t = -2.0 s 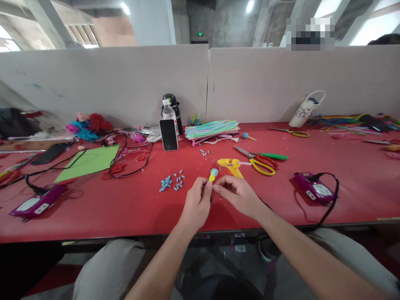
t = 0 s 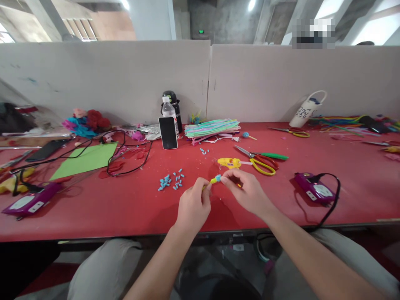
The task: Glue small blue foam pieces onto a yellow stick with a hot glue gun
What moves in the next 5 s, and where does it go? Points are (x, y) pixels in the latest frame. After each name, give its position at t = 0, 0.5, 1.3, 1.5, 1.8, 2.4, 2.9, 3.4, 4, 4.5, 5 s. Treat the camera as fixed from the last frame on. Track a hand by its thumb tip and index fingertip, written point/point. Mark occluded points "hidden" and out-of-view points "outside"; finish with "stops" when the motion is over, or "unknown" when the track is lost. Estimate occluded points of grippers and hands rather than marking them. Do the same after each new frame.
yellow stick with blue foam tip: (214, 180) (214, 180) (214, 185) (214, 185) (213, 183) (213, 184) (213, 185) (211, 183) (206, 178) (197, 177) (198, 177)
yellow hot glue gun: (231, 163) (231, 163) (231, 163) (231, 163) (231, 163) (231, 163) (231, 163) (231, 163) (232, 165) (236, 171) (232, 175)
left hand: (208, 187)/(210, 191) (207, 187)/(209, 191) (206, 190)/(209, 193) (206, 190)/(209, 192) (206, 188)/(209, 190) (206, 187)/(210, 188) (205, 187)/(209, 188) (205, 186)/(207, 192) (202, 183)/(203, 187) (194, 181)/(194, 190) (195, 181)/(195, 189)
right hand: (222, 178)/(223, 182) (224, 176)/(224, 179) (222, 185)/(217, 183) (222, 186)/(217, 184) (225, 181)/(219, 180) (220, 186)/(217, 185) (221, 187)/(216, 185) (224, 187)/(218, 177) (232, 177)/(239, 172) (230, 181)/(230, 181) (228, 185)/(226, 186)

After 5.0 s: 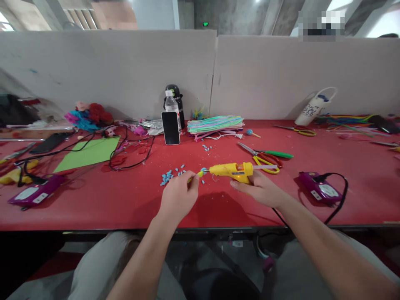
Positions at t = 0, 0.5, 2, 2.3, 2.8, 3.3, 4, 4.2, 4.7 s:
yellow stick with blue foam tip: (200, 173) (200, 174) (200, 175) (203, 174) (170, 155) (166, 157) (169, 157) (179, 159) (175, 156)
yellow hot glue gun: (236, 172) (235, 172) (236, 172) (240, 163) (237, 159) stops
left hand: (197, 177)/(197, 185) (197, 178)/(196, 186) (196, 178)/(196, 185) (201, 177)/(199, 187) (171, 161)/(173, 168) (163, 160)/(165, 167) (168, 160)/(170, 167) (176, 162)/(177, 170) (172, 159)/(174, 165)
right hand: (231, 182)/(229, 182) (231, 183)/(226, 180) (232, 182)/(229, 181) (236, 172)/(239, 174) (238, 170)/(248, 170) (187, 182)/(186, 183) (185, 179)/(185, 179) (201, 179)/(195, 175) (187, 179)/(184, 178)

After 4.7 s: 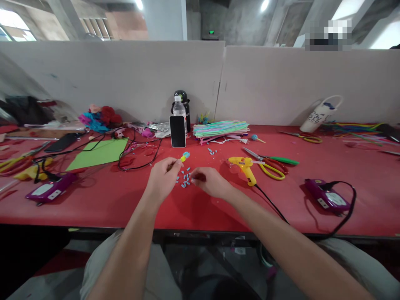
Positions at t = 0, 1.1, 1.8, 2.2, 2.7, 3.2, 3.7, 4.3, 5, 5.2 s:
yellow stick with blue foam tip: (183, 158) (213, 171) (219, 174) (220, 174) (221, 175) (223, 176) (224, 178) (225, 183) stops
left hand: (181, 161)/(182, 168) (211, 176)/(212, 182) (217, 180)/(214, 190) (219, 180)/(216, 190) (219, 181)/(219, 188) (222, 182)/(221, 189) (223, 183)/(221, 191) (223, 187)/(221, 195) stops
right hand: (194, 182)/(191, 180) (214, 180)/(213, 183) (220, 184)/(221, 187) (222, 184)/(222, 187) (232, 176)/(231, 179) (232, 175)/(231, 178) (236, 172)/(236, 173) (233, 183)/(228, 178) (239, 181)/(231, 177) (241, 182)/(233, 177)

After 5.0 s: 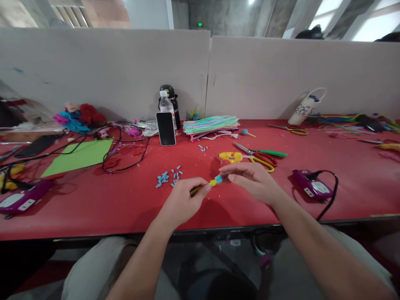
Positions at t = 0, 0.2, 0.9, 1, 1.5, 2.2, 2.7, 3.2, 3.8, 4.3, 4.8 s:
left hand: (210, 187)/(208, 196) (210, 186)/(208, 194) (211, 187)/(211, 193) (211, 187)/(211, 194) (210, 185)/(204, 198) (211, 187)/(204, 200) (206, 185)/(205, 194) (205, 186)/(208, 189) (206, 188)/(208, 190) (204, 186)/(208, 186) (204, 186)/(208, 186)
right hand: (227, 177)/(219, 174) (229, 178)/(221, 173) (224, 186)/(219, 183) (224, 186)/(219, 184) (226, 185)/(218, 174) (222, 193)/(218, 188) (225, 182)/(221, 176) (218, 184)/(215, 184) (218, 185)/(215, 185) (216, 183)/(214, 182) (218, 181)/(214, 179)

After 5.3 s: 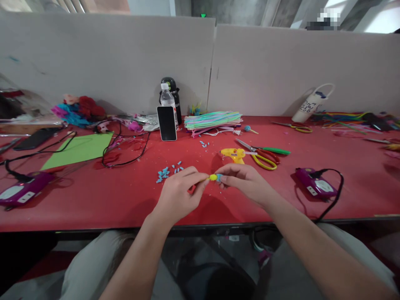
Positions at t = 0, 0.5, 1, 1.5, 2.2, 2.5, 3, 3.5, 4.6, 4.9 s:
yellow stick with blue foam tip: (213, 178) (213, 177) (214, 179) (213, 180) (212, 181) (213, 182) (213, 182) (214, 167) (221, 180) (219, 187)
left hand: (205, 182)/(211, 181) (206, 181)/(210, 182) (211, 186)/(212, 183) (210, 184)/(211, 187) (208, 183)/(212, 185) (209, 185)/(212, 186) (208, 184)/(212, 184) (208, 171)/(207, 173) (212, 183)/(216, 184) (212, 184)/(217, 186)
right hand: (218, 178)/(215, 176) (221, 181)/(215, 170) (218, 181)/(216, 177) (221, 181)/(214, 175) (219, 180)/(214, 177) (216, 182)/(215, 182) (216, 180)/(214, 182) (227, 176)/(219, 168) (229, 185)/(224, 168) (229, 189)/(222, 175)

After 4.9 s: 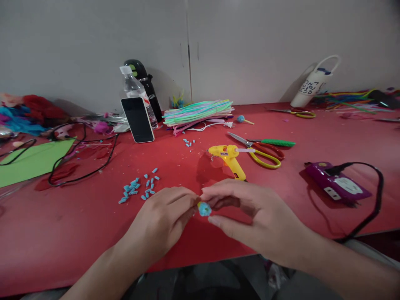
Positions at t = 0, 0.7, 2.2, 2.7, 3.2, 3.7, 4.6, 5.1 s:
left hand: (192, 204)/(199, 207) (195, 208)/(202, 210) (195, 209)/(200, 209) (193, 210)/(201, 209) (193, 211)/(199, 214) (195, 212)/(200, 213) (194, 213)/(202, 215) (195, 216)/(202, 219)
right hand: (214, 218)/(200, 196) (212, 214)/(205, 211) (209, 211)/(205, 209) (208, 207)/(204, 207) (207, 214)/(202, 193) (208, 209)/(203, 207) (207, 215)/(203, 207) (207, 217)/(203, 215)

